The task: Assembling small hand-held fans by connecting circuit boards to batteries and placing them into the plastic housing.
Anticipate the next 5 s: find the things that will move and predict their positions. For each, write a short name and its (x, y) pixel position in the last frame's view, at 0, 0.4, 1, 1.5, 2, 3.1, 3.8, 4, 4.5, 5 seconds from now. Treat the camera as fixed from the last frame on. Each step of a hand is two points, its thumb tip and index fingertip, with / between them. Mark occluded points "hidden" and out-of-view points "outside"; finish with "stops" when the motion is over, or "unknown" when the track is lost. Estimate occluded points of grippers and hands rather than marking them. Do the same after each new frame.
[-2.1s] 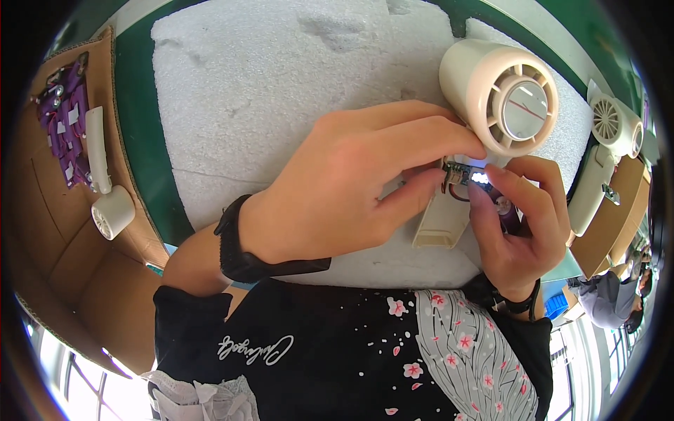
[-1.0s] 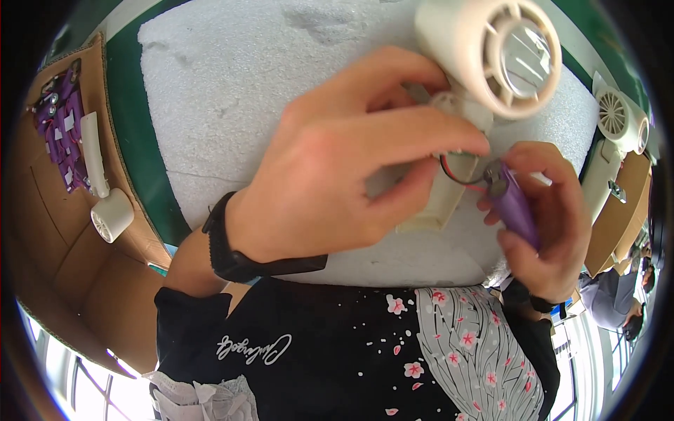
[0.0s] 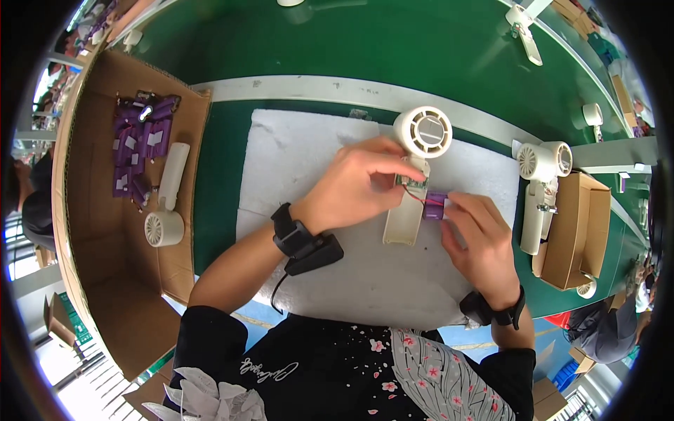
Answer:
white hand-held fan housing: (415, 168) (409, 176) (411, 173) (418, 168) (433, 167) (414, 166) (408, 168) stops
white hand-held fan housing: (523, 32) (523, 32) (523, 32) (523, 32) (505, 45) (212, 138) stops
small green circuit board: (412, 181) (406, 190) (408, 185) (414, 179) (430, 179) (412, 175) stops
left hand: (398, 189)/(421, 177) (389, 195)/(414, 186) (393, 191)/(418, 179) (408, 188)/(430, 177) (419, 186)/(439, 177) (405, 188)/(423, 176) (391, 188)/(418, 178) stops
right hand: (451, 225)/(451, 213) (450, 232)/(453, 220) (453, 226)/(452, 217) (543, 71)/(550, 70) (512, 29)/(526, 44) (458, 228)/(453, 193) (451, 225)/(451, 212) (451, 224)/(451, 212) stops

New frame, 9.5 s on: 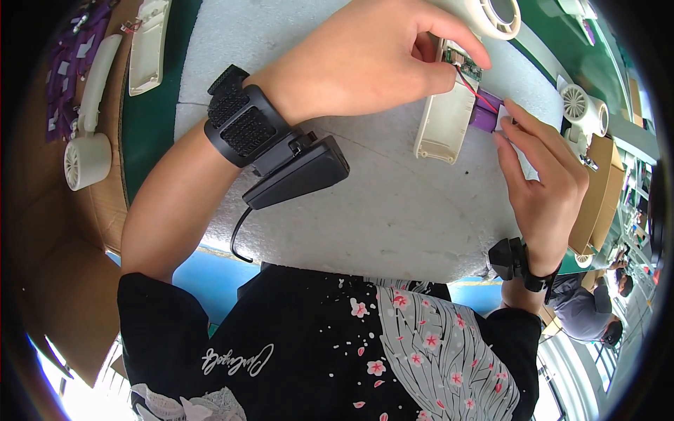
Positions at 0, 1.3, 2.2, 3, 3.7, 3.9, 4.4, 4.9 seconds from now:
white hand-held fan housing: (461, 58) (454, 63) (421, 70) (420, 74) (443, 73) (444, 76) (447, 75) (451, 78)
purple battery pack: (490, 113) (483, 118) (460, 121) (461, 176) (443, 157) (442, 157) (435, 153) (441, 153)
small green circuit board: (462, 63) (460, 66) (448, 75) (452, 87) (466, 94) (466, 97) hidden hidden
white adhesive backing paper: (503, 118) (511, 119) (563, 31) stops
left hand: (451, 71)/(493, 61) (438, 78)/(473, 70) (428, 84)/(463, 73) (438, 102)/(465, 78) (438, 98)/(471, 82) (441, 100)/(474, 85) (442, 95)/(474, 82) (445, 96)/(475, 85)
right hand: (506, 139)/(508, 122) (515, 138)/(522, 131) (492, 130)/(504, 86) (494, 249)/(473, 119) (447, 198)/(464, 116) (445, 194)/(461, 117) (437, 192)/(461, 111) (446, 193)/(457, 138)

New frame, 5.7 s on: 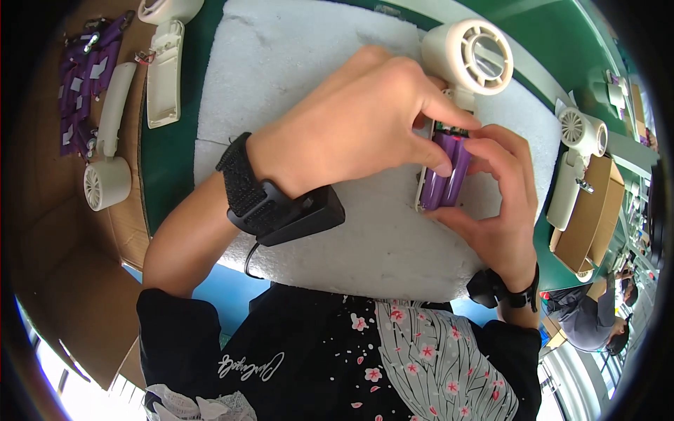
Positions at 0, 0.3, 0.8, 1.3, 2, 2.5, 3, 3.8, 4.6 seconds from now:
white hand-held fan housing: (458, 105) (455, 106) (455, 110) (611, 89) stops
purple battery pack: (445, 172) (442, 173) (440, 174) (609, 105) stops
white hand-held fan housing: (165, 53) (165, 53) (165, 53) (165, 53) (174, 9) (193, 17) (372, 40) (451, 112) (451, 112)
small green circuit board: (451, 129) (442, 128) (443, 128) hidden hidden hidden hidden (407, 99) (407, 99)
left hand: (431, 164)/(467, 124) (429, 166)/(462, 122) (438, 163)/(464, 123) (441, 83)/(454, 38) (192, 6)/outside (205, 4)/outside (393, 51)/outside (114, 36)/(110, 24) unknown
right hand: (439, 207)/(461, 150) (437, 209)/(453, 136) (432, 209)/(450, 144) (516, 114)/(536, 84) (484, 131)/(488, 128) unknown

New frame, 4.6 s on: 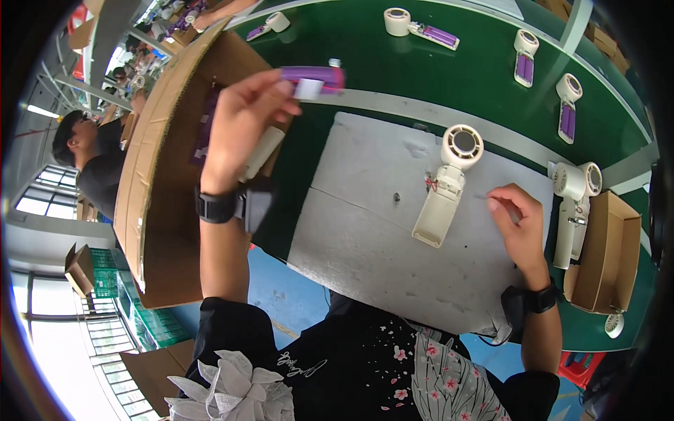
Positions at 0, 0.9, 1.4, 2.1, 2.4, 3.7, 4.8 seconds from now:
white hand-held fan housing: (449, 182) (449, 182) (449, 187) (469, 191) (471, 192) (469, 190) (463, 196)
purple battery pack: (312, 81) (477, 194) (509, 227) (489, 226) stops
small green circuit board: (431, 182) (429, 186) (428, 189) (451, 215) (457, 215) (465, 211) hidden
left hand: (284, 85)/(291, 81) (455, 193)/(459, 184) (438, 212)/(443, 181) (450, 221)/(450, 206) (452, 222)/(454, 206) (448, 215)/(459, 210) (460, 213)/(459, 212)
right hand: (491, 204)/(491, 194) (518, 214)/(507, 201) (518, 187)/(506, 192) (463, 224)/(464, 209) (467, 226)/(465, 212) (470, 222)/(473, 212) (472, 221)/(477, 199)

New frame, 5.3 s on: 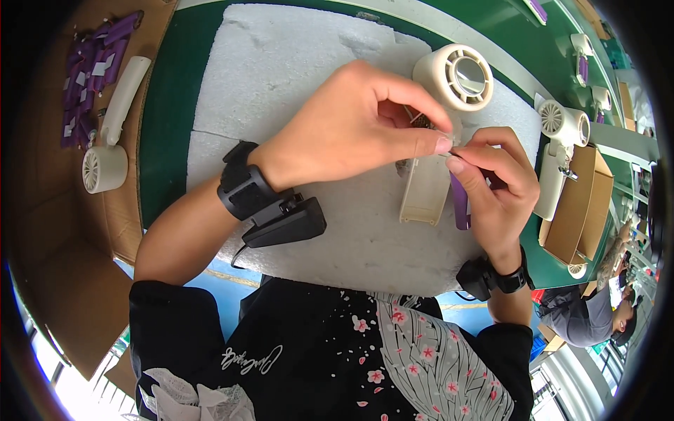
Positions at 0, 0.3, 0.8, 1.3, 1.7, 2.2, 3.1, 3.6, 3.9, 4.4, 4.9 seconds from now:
small green circuit board: (417, 118) (427, 127) (430, 126) (434, 129) (431, 134) (440, 125) (452, 132) (454, 132) (455, 131) (448, 128) (448, 133)
left hand: (433, 148)/(442, 136) (423, 158)/(450, 126) (417, 157)/(442, 127) (415, 156)/(440, 133) (419, 160)/(442, 128) (420, 148)/(446, 116) (416, 141)/(458, 117) (414, 138)/(441, 126) (414, 136)/(440, 127) (422, 153)/(442, 117) (415, 152)/(445, 122)
right hand: (444, 164)/(455, 152) (439, 162)/(448, 152) (443, 162)/(450, 153) (442, 158)/(450, 155) (446, 156)/(452, 154) (443, 164)/(452, 156) (441, 153)/(462, 120) (440, 148)/(459, 112) (441, 146)/(456, 109) (446, 140)/(459, 121) (449, 142)/(459, 130)

